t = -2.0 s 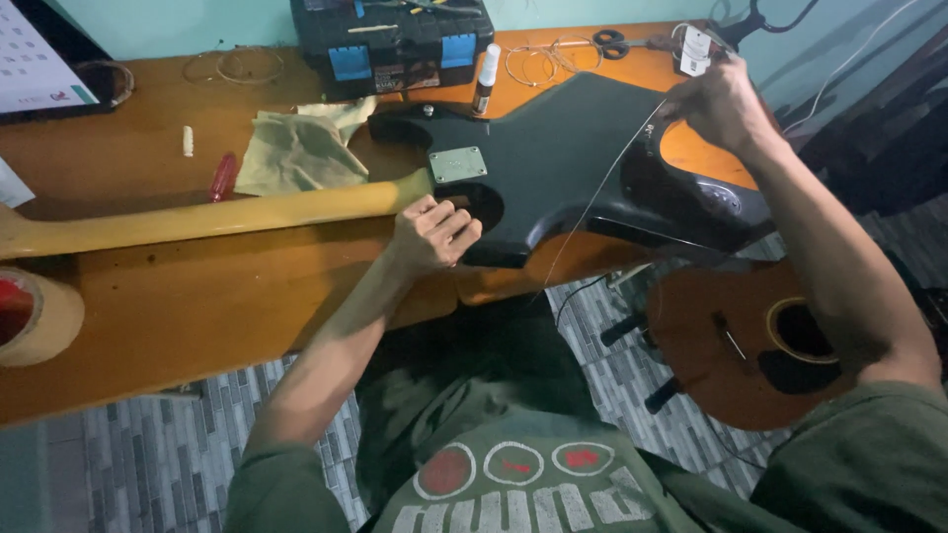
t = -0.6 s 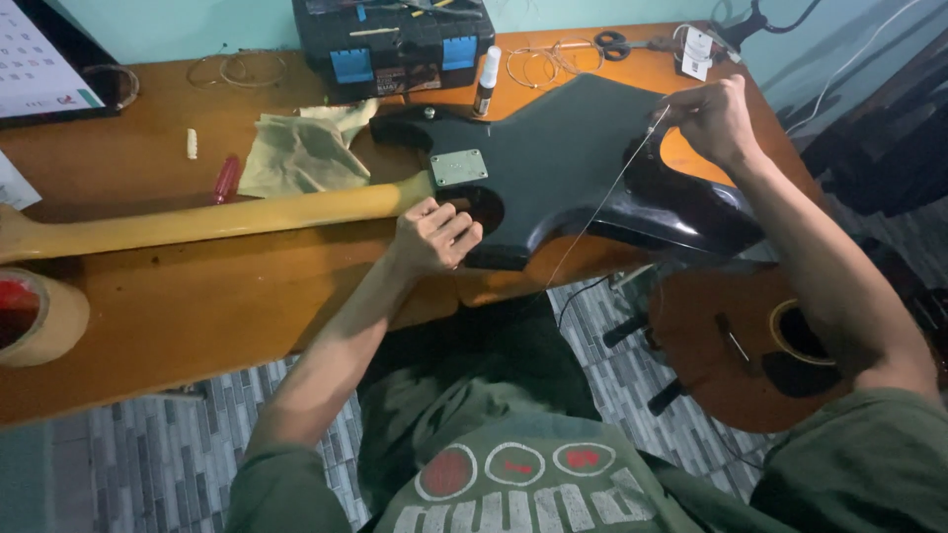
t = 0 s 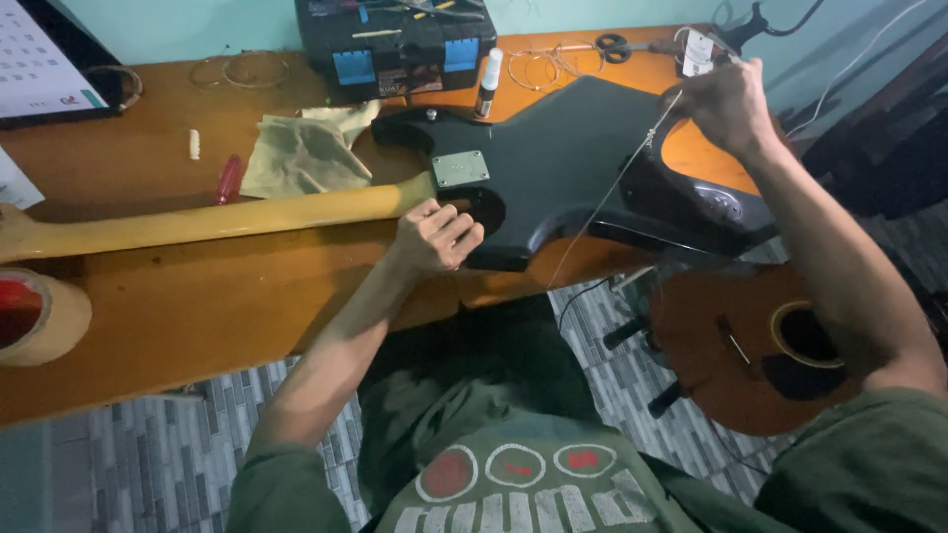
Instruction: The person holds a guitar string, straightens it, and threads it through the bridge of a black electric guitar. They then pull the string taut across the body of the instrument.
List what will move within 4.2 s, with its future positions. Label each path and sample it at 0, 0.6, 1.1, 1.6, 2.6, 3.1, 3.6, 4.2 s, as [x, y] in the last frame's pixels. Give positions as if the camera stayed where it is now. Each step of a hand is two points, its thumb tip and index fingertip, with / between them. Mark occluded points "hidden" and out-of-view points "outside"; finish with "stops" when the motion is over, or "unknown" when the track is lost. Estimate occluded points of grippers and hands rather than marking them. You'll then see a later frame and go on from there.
thin metal guitar string: [603, 203] [604, 205] [614, 205] [613, 206] [613, 200] [621, 206] [620, 205] [630, 196]
right hand: [669, 93]/[664, 98] [670, 106]/[661, 114] [657, 107]/[657, 110] [674, 107]/[658, 116] [684, 114]/[675, 119] [660, 109]/[661, 116] [680, 101]/[656, 115] [680, 113]/[668, 115]

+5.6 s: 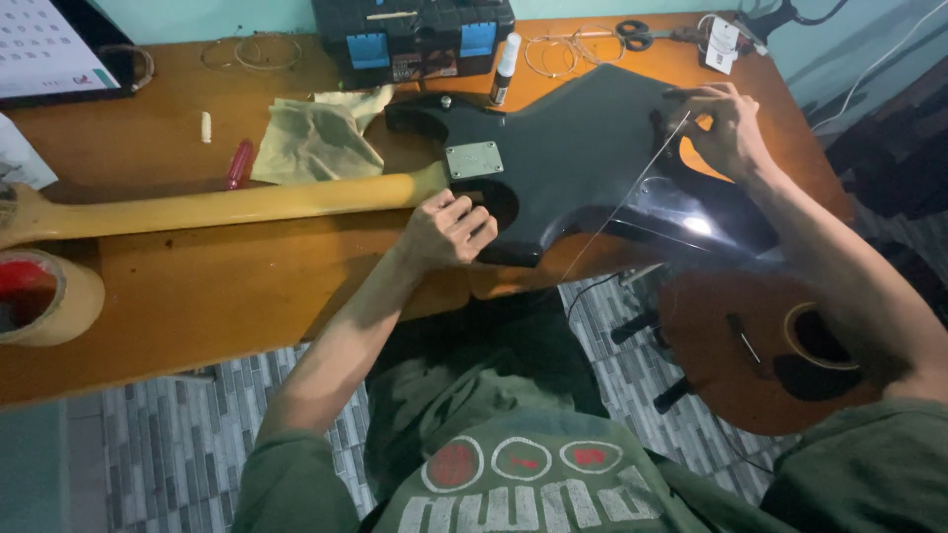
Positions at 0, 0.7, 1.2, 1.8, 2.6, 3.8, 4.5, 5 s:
thin metal guitar string: [622, 203] [616, 208] [622, 210] [650, 244] [647, 207] hidden hidden [585, 172]

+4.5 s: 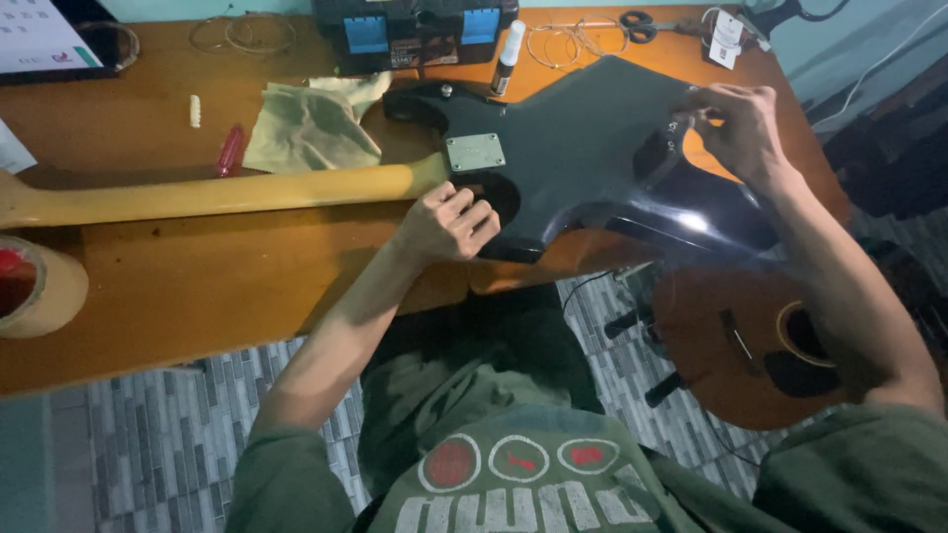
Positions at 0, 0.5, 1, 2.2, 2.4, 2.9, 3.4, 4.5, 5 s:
thin metal guitar string: hidden [587, 165] [610, 168] [826, 126] [823, 140] [817, 174] hidden [754, 115] hidden
right hand: [693, 103]/[679, 106] [683, 99]/[677, 105] [677, 103]/[674, 108] [679, 99]/[680, 99] [682, 106]/[677, 105] [693, 98]/[681, 94] [706, 92]/[690, 100] [690, 87]/[691, 89] [684, 104]/[680, 99]

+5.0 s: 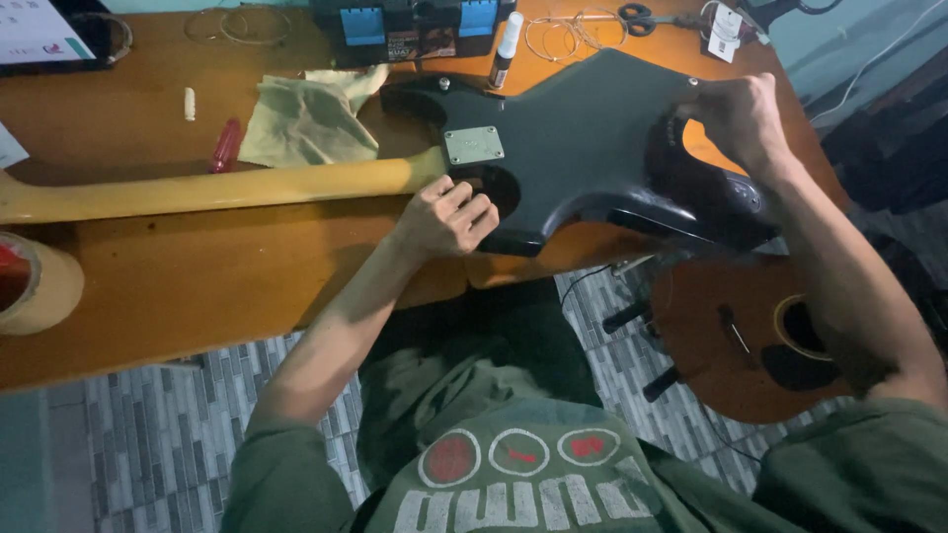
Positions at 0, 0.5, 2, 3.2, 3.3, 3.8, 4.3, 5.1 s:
right hand: [681, 100]/[677, 95] [700, 81]/[686, 82] [698, 106]/[685, 99] [673, 123]/[671, 88] [668, 126]/[670, 86] [667, 124]/[673, 80] [678, 123]/[679, 97] [677, 130]/[668, 115]

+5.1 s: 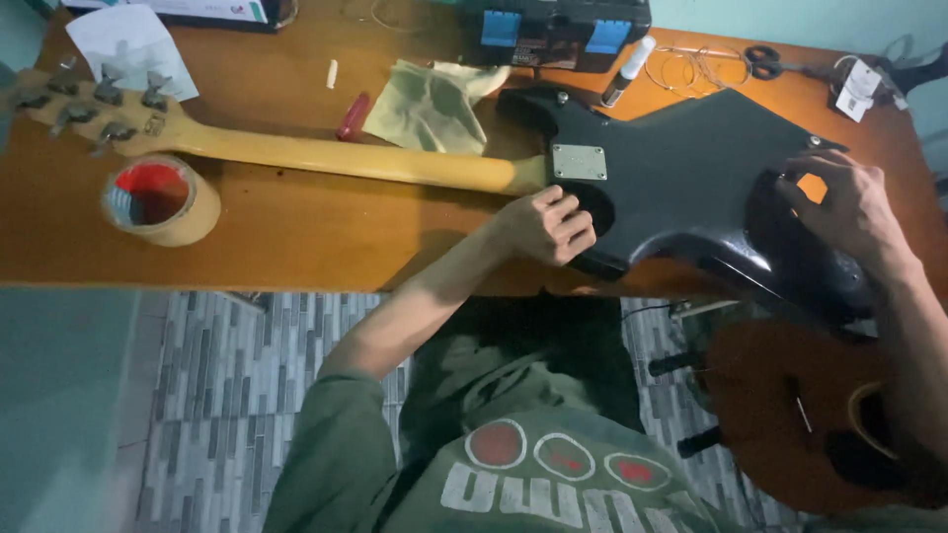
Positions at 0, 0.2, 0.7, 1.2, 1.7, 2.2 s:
left hand: [587, 221]/[577, 231] [589, 223]/[573, 233] [586, 226]/[574, 235] [588, 227]/[573, 231] [590, 229]/[574, 231] [602, 231]/[631, 223]
right hand: [785, 185]/[779, 168] [778, 188]/[774, 169] [778, 190]/[775, 171] [774, 191]/[769, 172] [777, 195]/[770, 174] [757, 314]/[765, 217]

